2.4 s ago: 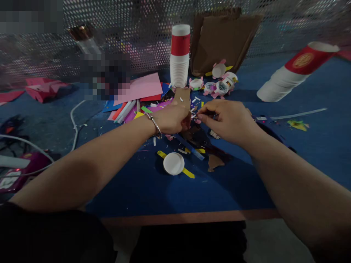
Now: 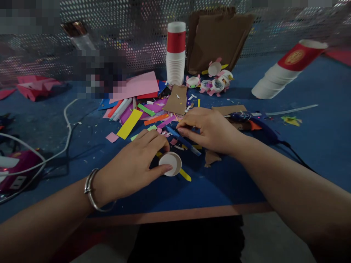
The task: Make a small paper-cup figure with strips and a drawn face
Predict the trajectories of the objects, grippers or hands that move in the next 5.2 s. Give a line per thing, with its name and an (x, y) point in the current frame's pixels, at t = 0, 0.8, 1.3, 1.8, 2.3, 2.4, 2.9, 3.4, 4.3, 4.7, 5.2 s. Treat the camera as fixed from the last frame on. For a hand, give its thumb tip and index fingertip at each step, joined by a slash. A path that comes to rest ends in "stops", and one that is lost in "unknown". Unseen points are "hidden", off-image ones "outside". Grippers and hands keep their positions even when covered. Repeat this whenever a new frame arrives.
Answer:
white paper cup base with yellow strips: (171, 164) (144, 132) (158, 134) (166, 145) (169, 149) (170, 149) (169, 148) (169, 144) (172, 146) (170, 142) (170, 143)
blue hot glue gun: (253, 123) (253, 120) (256, 119) (223, 123) (220, 126) (221, 125) (221, 126) (229, 123) (233, 123) (238, 122) (235, 123)
left hand: (174, 164)/(167, 156) (143, 135)/(140, 112) (150, 132)/(151, 129) (160, 144)/(169, 138) (162, 146)/(172, 141) (163, 146)/(175, 139) (162, 146)/(172, 142) (161, 141)/(163, 149) (167, 144)/(177, 135) (165, 143)/(172, 137) (166, 143)/(171, 141)
right hand: (180, 130)/(180, 134) (250, 129)/(266, 125) (256, 127)/(267, 127) (220, 138)/(237, 128) (219, 138)/(236, 132) (220, 138)/(236, 133) (220, 138)/(237, 133) (224, 138)/(243, 132) (226, 138)/(246, 134) stops

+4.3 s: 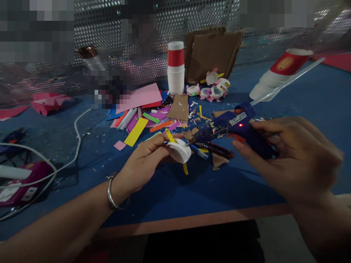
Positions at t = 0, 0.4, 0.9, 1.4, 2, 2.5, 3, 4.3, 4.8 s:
white paper cup base with yellow strips: (179, 150) (177, 147) (177, 147) (177, 147) (177, 146) (178, 145) (162, 134) (150, 128) (159, 143)
blue hot glue gun: (237, 123) (243, 122) (241, 123) (240, 124) (241, 123) (250, 119) (262, 120) (248, 124) (248, 124)
left hand: (175, 148)/(184, 138) (174, 146)/(180, 140) (175, 147)/(179, 145) (177, 147)/(180, 143) (176, 146)/(178, 143) (171, 145)/(176, 143) (161, 136)/(162, 136) (146, 127)/(148, 124) (157, 130)/(162, 132)
right hand: (232, 139)/(251, 133) (236, 137)/(255, 133) (235, 138)/(254, 134) (236, 138)/(252, 136) (236, 137)/(254, 135) (241, 134)/(260, 128) (259, 127)/(272, 124) (169, 130)/(170, 131) (172, 136)/(173, 137)

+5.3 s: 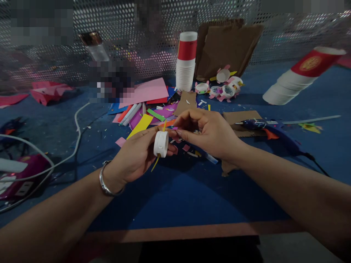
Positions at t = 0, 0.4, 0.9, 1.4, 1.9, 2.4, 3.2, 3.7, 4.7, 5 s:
white paper cup base with yellow strips: (161, 144) (161, 142) (160, 140) (161, 140) (160, 136) (161, 137) (162, 139) stops
small pink paper piece: (175, 130) (176, 129) (175, 129) (176, 129) (175, 136) (168, 142) (170, 143) stops
left hand: (167, 128)/(174, 134) (163, 128)/(173, 129) (166, 130)/(175, 129) (169, 130)/(177, 128) (160, 129)/(167, 127) (155, 128)/(168, 128) (158, 128)/(171, 129) stops
right hand: (174, 135)/(177, 129) (172, 134)/(175, 126) (172, 134)/(175, 128) (172, 131)/(176, 126) (170, 140)/(174, 138) (165, 148)/(173, 149) (163, 151)/(177, 150) stops

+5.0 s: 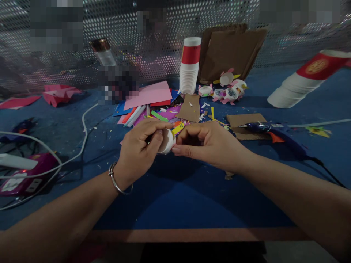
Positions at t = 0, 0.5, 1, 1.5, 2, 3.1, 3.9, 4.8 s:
white paper cup base with yellow strips: (166, 141) (166, 141) (159, 134) (157, 132) (159, 131) (166, 140) stops
small pink paper piece: (174, 147) (175, 146) (169, 137) (166, 135) (167, 135) hidden hidden hidden
small pink paper piece: (177, 153) (177, 153) (177, 153) (177, 152) (174, 143) (172, 139) (171, 138) (169, 137)
left hand: (159, 129)/(175, 128) (159, 130)/(175, 130) (156, 126)/(165, 124) (155, 127)/(161, 123) (157, 131)/(158, 130) (165, 137)/(167, 139) (165, 135)/(169, 138) (164, 134)/(168, 138)
right hand: (166, 154)/(179, 152) (164, 152)/(179, 153) (169, 144)/(179, 148) (179, 149)/(178, 149) (181, 139)/(178, 145) (181, 145)/(171, 146) (179, 145)/(169, 142) (180, 145)/(169, 139)

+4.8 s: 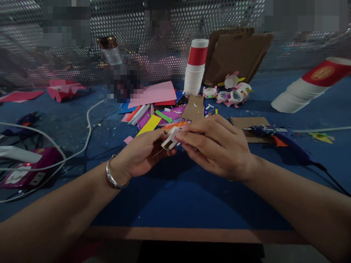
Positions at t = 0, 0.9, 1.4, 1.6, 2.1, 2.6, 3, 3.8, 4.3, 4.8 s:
white paper cup base with yellow strips: (170, 138) (174, 132) (176, 133) (176, 134) (177, 135) (181, 140) (180, 128) (185, 139) (186, 144) (188, 146)
blue hot glue gun: (279, 137) (279, 137) (279, 137) (279, 137) (279, 137) (279, 137) (279, 137) (278, 133) (281, 133) (273, 127)
small pink paper piece: (177, 136) (186, 133) (187, 136) (188, 137) (189, 139) hidden hidden hidden hidden hidden
left hand: (169, 133)/(174, 137) (170, 122)/(170, 116) (173, 123)/(170, 118) (174, 125)/(168, 118) (175, 127)/(168, 118) (183, 134)/(171, 115) (179, 130)/(176, 125) (185, 146)/(181, 138) (186, 147)/(182, 141) (188, 149)/(186, 148)
right hand: (187, 144)/(177, 138) (187, 131)/(187, 119) (183, 135)/(184, 129) (183, 138)/(184, 137) (189, 131)/(187, 134) (180, 135)/(185, 136) (186, 123)/(189, 128) (269, 137)/(270, 135) (283, 143)/(299, 136) (271, 143)/(289, 136)

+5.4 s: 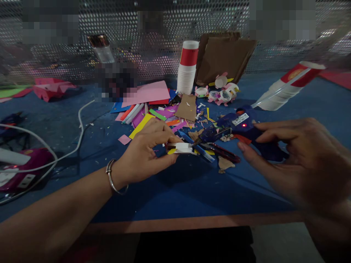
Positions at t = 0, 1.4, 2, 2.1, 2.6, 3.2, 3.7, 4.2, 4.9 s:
white paper cup base with yellow strips: (183, 148) (182, 152) (182, 146) (182, 146) (182, 145) (182, 146) (182, 147) (185, 147) (167, 131)
blue hot glue gun: (240, 123) (236, 127) (248, 122) (252, 121) (252, 122) (249, 123) (250, 123) (257, 120) (265, 129)
left hand: (179, 152)/(183, 152) (176, 154)/(180, 156) (181, 150)/(179, 147) (181, 148)/(178, 146) (183, 149)/(176, 143) (184, 149)/(176, 146) (181, 151)/(175, 146) (189, 153)/(174, 148) (170, 134)/(166, 130)
right hand: (244, 139)/(257, 143) (237, 142)/(257, 153) (243, 139)/(266, 149) (246, 137)/(269, 148) (246, 138)/(267, 150) (248, 140)/(268, 155) (248, 140)/(269, 156) (251, 137)/(274, 154) (263, 138)/(277, 141)

